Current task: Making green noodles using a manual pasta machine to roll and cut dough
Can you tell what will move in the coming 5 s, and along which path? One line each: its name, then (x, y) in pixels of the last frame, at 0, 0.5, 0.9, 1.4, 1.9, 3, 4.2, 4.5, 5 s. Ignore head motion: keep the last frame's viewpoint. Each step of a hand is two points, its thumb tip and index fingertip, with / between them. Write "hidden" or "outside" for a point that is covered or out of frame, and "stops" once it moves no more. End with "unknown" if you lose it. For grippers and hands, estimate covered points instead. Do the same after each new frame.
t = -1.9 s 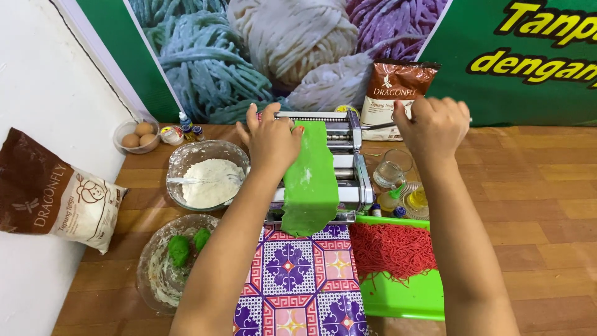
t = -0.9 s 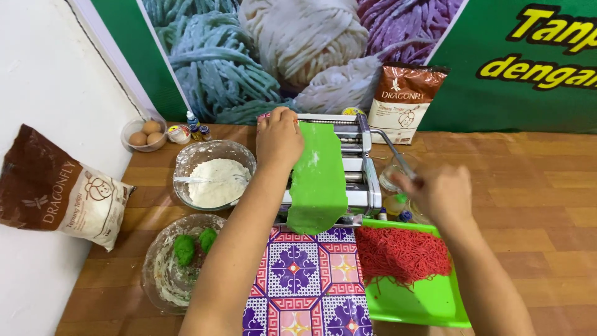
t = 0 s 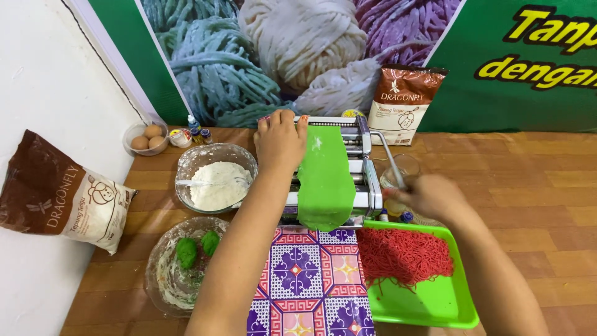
green dough sheet: (326, 177) (325, 174) (328, 175) (328, 170) (330, 167) (323, 156) (323, 142) (326, 140) (322, 134)
metal crank handle: (391, 161) (386, 109) (387, 160) (395, 98) (396, 157) (399, 153) (407, 106) (381, 135) (400, 124)
left hand: (304, 122)/(291, 120) (306, 122)/(291, 118) (308, 132)/(291, 119) (304, 128)/(290, 120) (312, 132)/(292, 119) (305, 131)/(291, 117) (317, 131)/(290, 115) (309, 127)/(292, 116) (297, 124)/(291, 116)
right hand: (385, 193)/(406, 200) (373, 107)/(377, 94) (387, 199)/(399, 199) (376, 104)/(384, 83) (399, 198)/(422, 199) (396, 169)/(418, 176) (389, 89)/(411, 65) (384, 123)/(379, 145) (396, 107)/(429, 105)

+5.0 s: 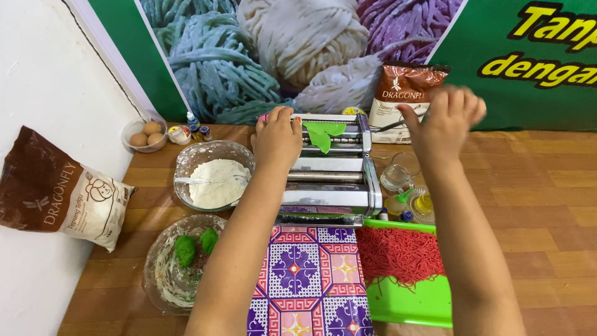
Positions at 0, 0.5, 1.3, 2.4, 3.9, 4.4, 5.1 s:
metal crank handle: (401, 122) (381, 149) (379, 143) (385, 158) (400, 158) (337, 229) (312, 280)
left hand: (297, 122)/(292, 114) (294, 121)/(293, 112) (291, 122)/(293, 113) (292, 125)/(292, 113) (299, 149)/(282, 125) (293, 151)/(280, 125) (292, 151)/(281, 126)
right hand: (398, 105)/(431, 103) (373, 170)/(384, 173) (372, 149)/(374, 157) (381, 192)/(399, 199) (395, 178)/(403, 187) (361, 249)/(370, 252) (382, 228)/(373, 230)

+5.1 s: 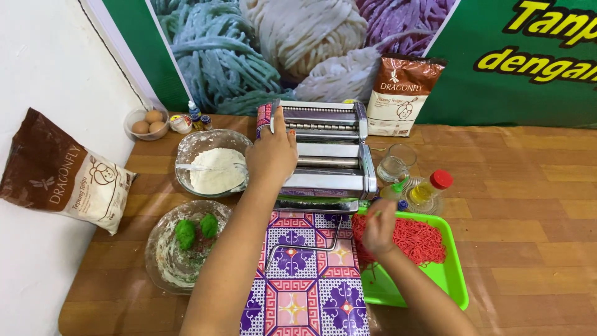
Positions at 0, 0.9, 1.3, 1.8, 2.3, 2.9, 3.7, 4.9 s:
clear plastic container: hidden (371, 141) (376, 145) (376, 136) (393, 127) (410, 178) (333, 273) (306, 245)
green noodles: hidden hidden hidden (370, 146) (389, 139) (408, 190) (343, 276) (310, 249)
right hand: (375, 212)/(367, 215) (364, 150)/(368, 135) (375, 154)/(381, 136) (374, 157)/(383, 139) (397, 164)/(418, 152) (422, 212)/(442, 201) (376, 303)/(377, 276) (339, 272)/(344, 249)

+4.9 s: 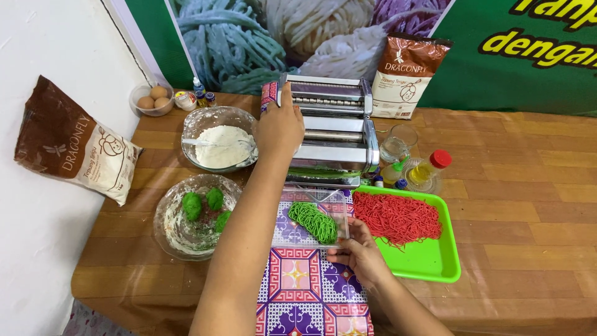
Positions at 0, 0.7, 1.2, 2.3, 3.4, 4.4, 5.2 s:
green noodles: (313, 221) (311, 217) (310, 221) (315, 217) (384, 203) (371, 245) (370, 248)
left hand: (294, 107)/(286, 84) (294, 110)/(286, 87) (290, 163)/(292, 140) (306, 207)/(310, 203) (313, 200)/(311, 188) (307, 196)/(310, 185) (306, 196)/(309, 186)
right hand: (341, 242)/(346, 222) (313, 233)/(321, 212) (318, 221)/(312, 207) (337, 224)/(325, 198) (384, 217)/(377, 217) (387, 251)/(371, 241) (381, 256)/(371, 249)

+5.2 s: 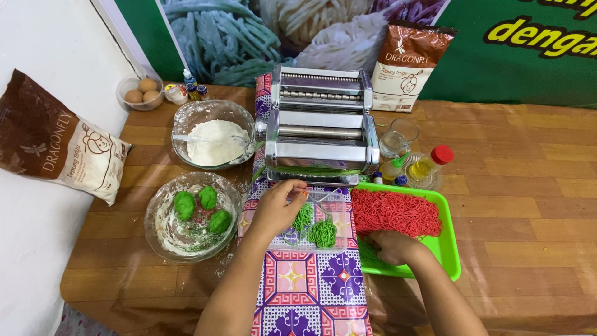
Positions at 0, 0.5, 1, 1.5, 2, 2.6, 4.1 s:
green noodles: (368, 247) (369, 247) (368, 248) (391, 245) (391, 245) (383, 235) hidden
right hand: (380, 256)/(370, 248) (380, 246)/(368, 236) (378, 243)/(367, 232) (316, 230)/(309, 214) (300, 227)/(293, 214) (389, 232)/(379, 207) (335, 230)/(329, 218)

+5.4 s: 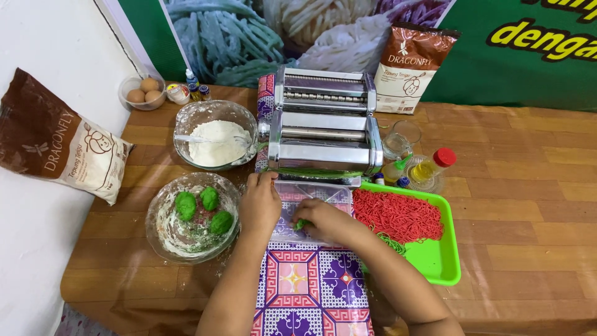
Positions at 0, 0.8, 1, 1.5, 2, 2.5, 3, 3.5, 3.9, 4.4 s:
green noodles: (392, 245) (376, 249) (374, 252) (375, 251) (388, 242) (388, 242) (388, 242) (388, 242) (388, 242) (370, 249)
right hand: (303, 228)/(294, 224) (372, 252)/(368, 240) (373, 257)/(369, 248) (376, 253)/(373, 249) (360, 226)/(355, 219) (333, 202)/(332, 203) (304, 220)/(300, 213) (302, 226)/(299, 226) (361, 224)/(359, 219) (374, 264)/(366, 250)

